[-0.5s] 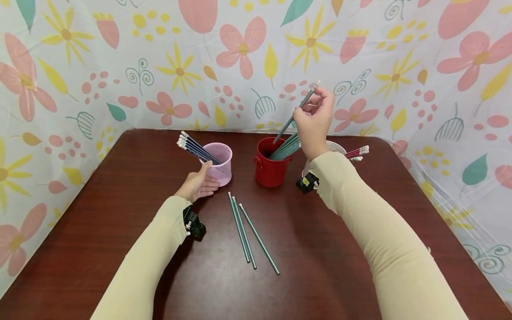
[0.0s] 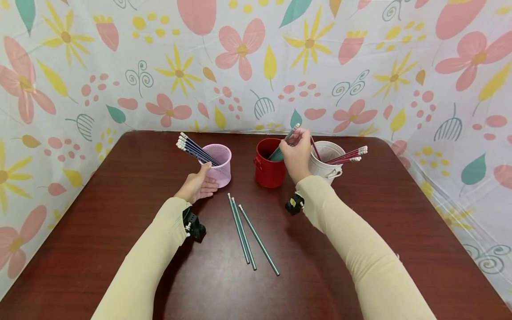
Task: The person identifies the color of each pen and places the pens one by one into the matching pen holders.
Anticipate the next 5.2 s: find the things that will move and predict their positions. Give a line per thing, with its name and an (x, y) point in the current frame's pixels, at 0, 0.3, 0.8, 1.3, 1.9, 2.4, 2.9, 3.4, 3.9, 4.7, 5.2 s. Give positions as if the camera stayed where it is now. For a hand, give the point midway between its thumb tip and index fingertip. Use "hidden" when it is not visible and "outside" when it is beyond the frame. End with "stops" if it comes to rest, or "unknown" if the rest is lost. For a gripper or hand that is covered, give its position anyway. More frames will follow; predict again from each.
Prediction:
green pencil with white eraser: (259, 240) (259, 240) (259, 240) (259, 240) (259, 240) (263, 228) (278, 175) (286, 164) (292, 148) (303, 135) (296, 147)
right hand: (297, 137) (292, 146) (300, 140) (309, 141) (267, 228) (271, 225) (286, 175) (295, 161) (300, 148) (311, 135) (304, 147)

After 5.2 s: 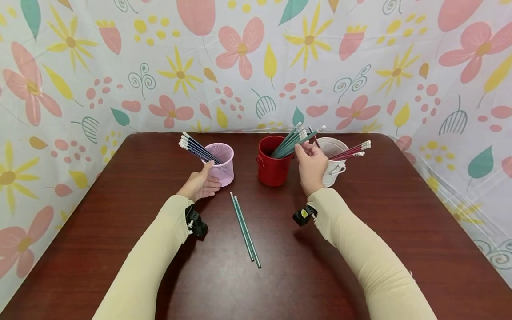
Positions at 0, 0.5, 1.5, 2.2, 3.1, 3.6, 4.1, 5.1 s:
green pencil with white eraser: (248, 232) (248, 232) (248, 232) (248, 232) (248, 232) (254, 228) (257, 206) (292, 133)
right hand: (306, 144) (300, 153) (299, 152) (291, 169) (258, 226) (263, 223) (267, 205) (299, 134)

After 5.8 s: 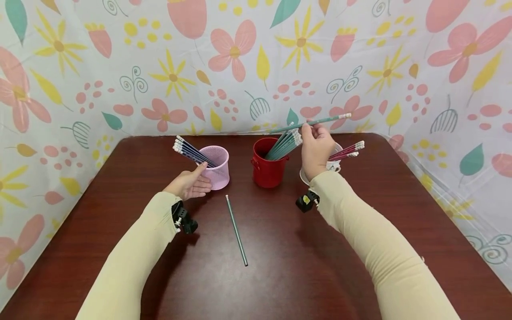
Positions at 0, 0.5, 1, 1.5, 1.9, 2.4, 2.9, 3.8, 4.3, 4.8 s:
green pencil with white eraser: (310, 124) (299, 141) (290, 147) (286, 143) (283, 145) (284, 146) hidden hidden hidden hidden
right hand: (313, 123) (302, 145) (298, 152) (296, 154) (291, 155) (292, 153) (275, 174) (239, 225) stops

